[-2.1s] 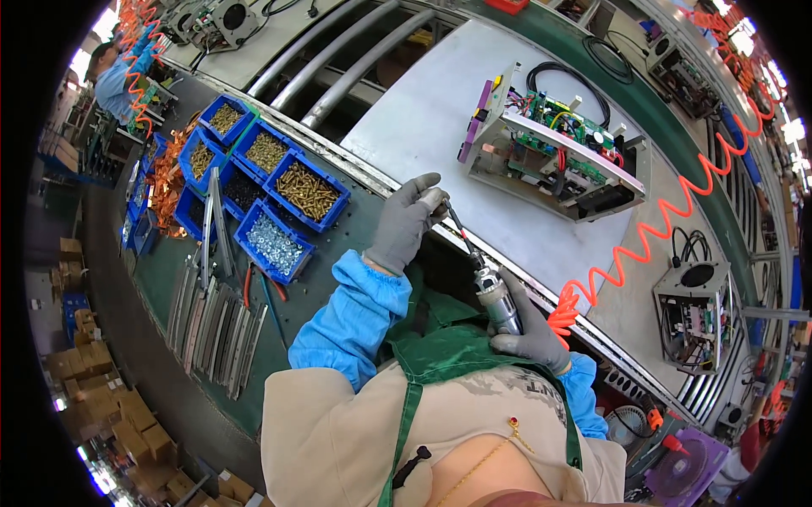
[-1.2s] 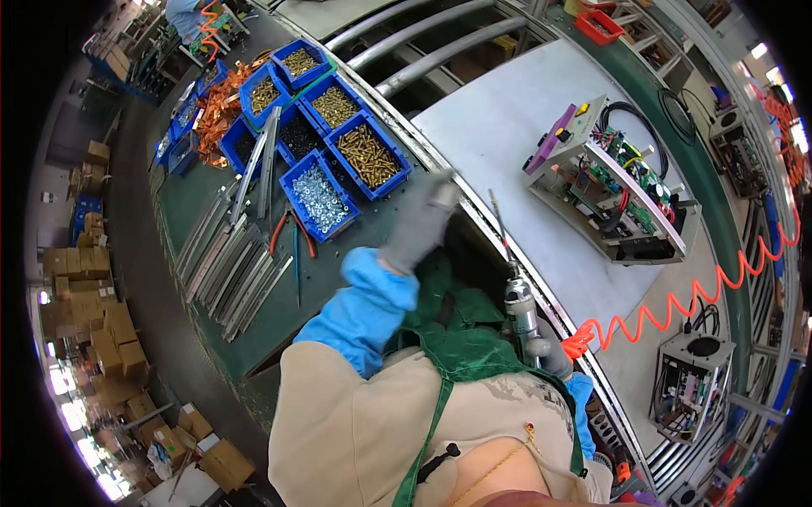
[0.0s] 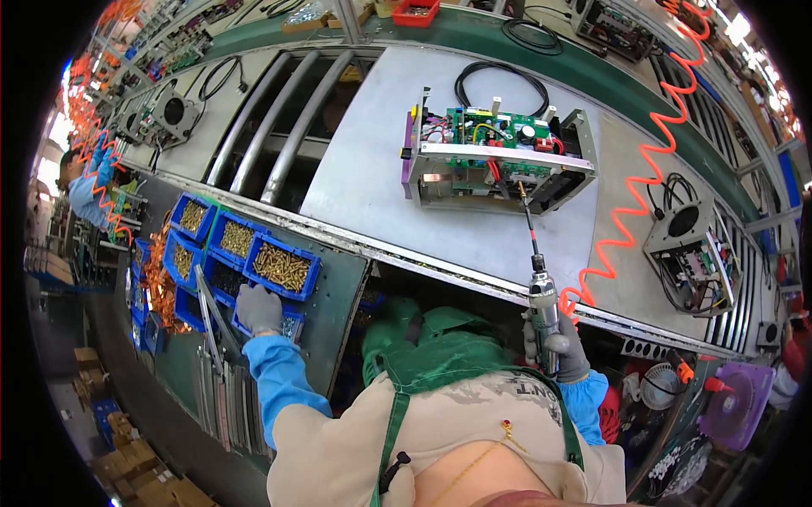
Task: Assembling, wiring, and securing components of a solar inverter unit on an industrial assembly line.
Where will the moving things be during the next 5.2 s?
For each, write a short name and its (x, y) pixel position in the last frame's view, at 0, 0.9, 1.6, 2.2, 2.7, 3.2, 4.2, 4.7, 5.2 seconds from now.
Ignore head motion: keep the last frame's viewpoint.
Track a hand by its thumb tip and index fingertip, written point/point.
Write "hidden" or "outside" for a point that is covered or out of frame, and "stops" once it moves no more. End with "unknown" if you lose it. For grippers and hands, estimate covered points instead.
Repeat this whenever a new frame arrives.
pneumatic screwdriver: (543, 302) (530, 278) (537, 275) (522, 265) (511, 272) (501, 269) (496, 266) (494, 264) (500, 289)
brass screw: (521, 189) (502, 168) (502, 164) hidden hidden hidden hidden hidden hidden
left hand: (267, 291)/(262, 295) (254, 303)/(248, 299) (499, 155)/(500, 148) (495, 145)/(496, 142) (492, 148)/(495, 144) (493, 149)/(496, 147) (483, 165)/(495, 149) (483, 164)/(495, 148) (483, 171)/(495, 151)
right hand: (552, 343)/(529, 314) (525, 321)/(524, 290) (540, 322)/(548, 260) (522, 310)/(536, 253) (507, 317)/(525, 260) (496, 316)/(519, 259) (492, 310)/(520, 256) (486, 301)/(519, 255) (499, 315)/(514, 275)

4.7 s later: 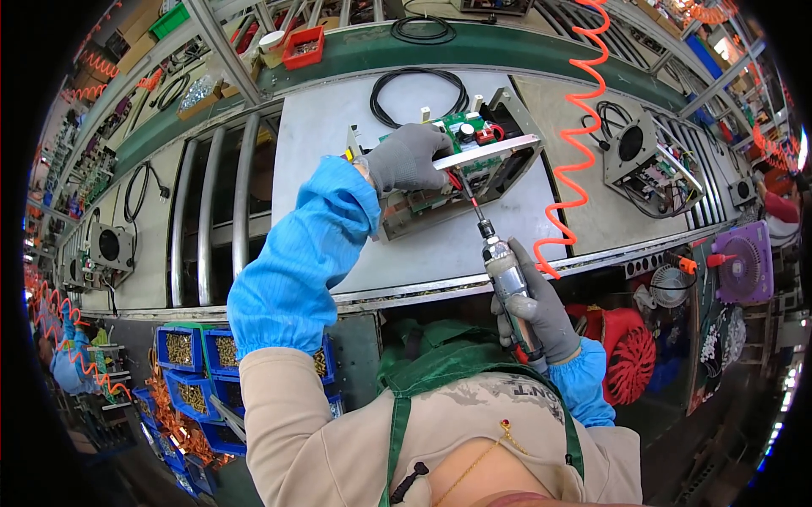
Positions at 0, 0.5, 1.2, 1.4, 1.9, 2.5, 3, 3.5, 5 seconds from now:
pneumatic screwdriver: (506, 273) (514, 288) (539, 224) (539, 224) (539, 224) (539, 224) (550, 227) (517, 274) (440, 317)
open inverter unit with power cord: (454, 165) (450, 159) (447, 160) (449, 144) (490, 139) (465, 161) (473, 152) stops
left hand: (441, 178)/(443, 157) (444, 184)/(445, 160) (339, 155)/(347, 151) (396, 195)/(378, 189) (423, 110)/(415, 96) (398, 196)/(386, 190) (425, 246)/(403, 225) (286, 342)/(277, 341) (269, 355)/(263, 354)
right hand: (510, 305)/(510, 247) (520, 308)/(511, 265) (506, 162)/(510, 154) (488, 107)/(488, 105) (550, 189)/(554, 171) (526, 199)/(538, 163) (559, 229)/(543, 214) (533, 263)/(524, 276) (481, 317)/(433, 303)

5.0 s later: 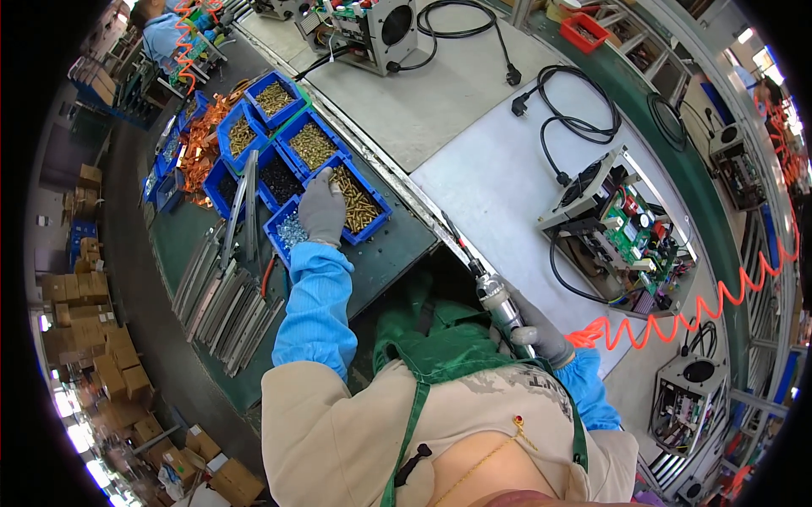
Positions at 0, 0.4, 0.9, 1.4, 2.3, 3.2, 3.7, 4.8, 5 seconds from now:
pneumatic screwdriver: (500, 303) (500, 298) (501, 298) (473, 302) (485, 291) (550, 408) (552, 406) (591, 372) (590, 368)
silver metal support bar: hidden hidden hidden hidden (243, 207) (642, 262) (633, 241) stops
brass screw: hidden (429, 203) (439, 203) (409, 222) (446, 194) (580, 316) (580, 314) (640, 274) (641, 271)
left hand: (336, 180)/(332, 174) (411, 195)/(423, 196) (435, 189)/(442, 201) (408, 214)/(415, 222) (258, 230)/(251, 229) (639, 264)/(655, 267) (629, 249)/(644, 246) (637, 253)/(651, 256) (636, 255)/(650, 258)
right hand: (522, 337)/(492, 288) (508, 335)/(499, 272) (503, 337)/(495, 272) (488, 335)/(471, 278) (498, 329)/(495, 276) (531, 431)/(553, 384) (535, 427)/(554, 382) (566, 392)/(592, 349) (560, 381)/(595, 347)

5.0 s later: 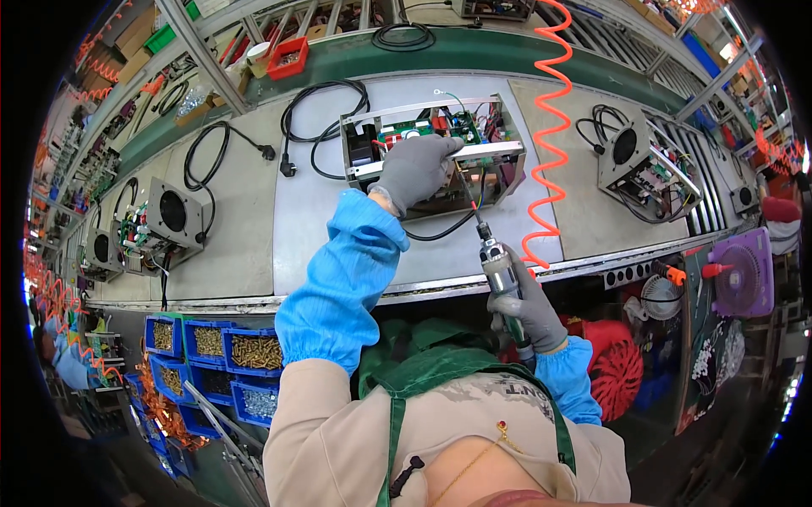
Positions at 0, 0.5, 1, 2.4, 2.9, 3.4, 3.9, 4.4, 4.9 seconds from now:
pneumatic screwdriver: (501, 273) (495, 273) (498, 273) (501, 259) (490, 263) (494, 264) (492, 265) (490, 265) (484, 265)
left hand: (444, 160)/(459, 146) (446, 160)/(461, 147) (446, 161)/(462, 148) (261, 397)/(253, 396) (267, 397)/(260, 396) (251, 396)/(246, 396) (358, 185)/(367, 176) (440, 154)/(452, 148) (448, 149)/(453, 135)
right hand: (496, 306)/(502, 249) (504, 292)/(496, 257) (525, 286)/(506, 249) (528, 270)/(497, 264) (519, 278)/(476, 271) (533, 272)/(485, 280) (512, 298)/(490, 266) (502, 296)/(488, 263) (496, 298)/(484, 260)

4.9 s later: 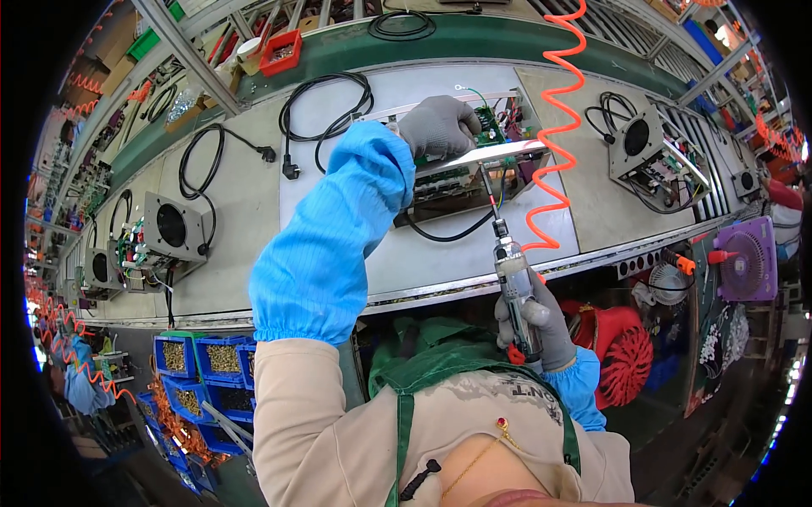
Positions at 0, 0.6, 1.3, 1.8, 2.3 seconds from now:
left hand: (466, 147)/(470, 131) (469, 170)/(483, 149) (469, 169)/(481, 144) (436, 162)/(442, 126) (391, 187)/(386, 169)
right hand: (530, 308)/(509, 263) (530, 307)/(520, 252) (511, 311)/(524, 248) (519, 309)/(524, 247) (519, 304)/(524, 246)

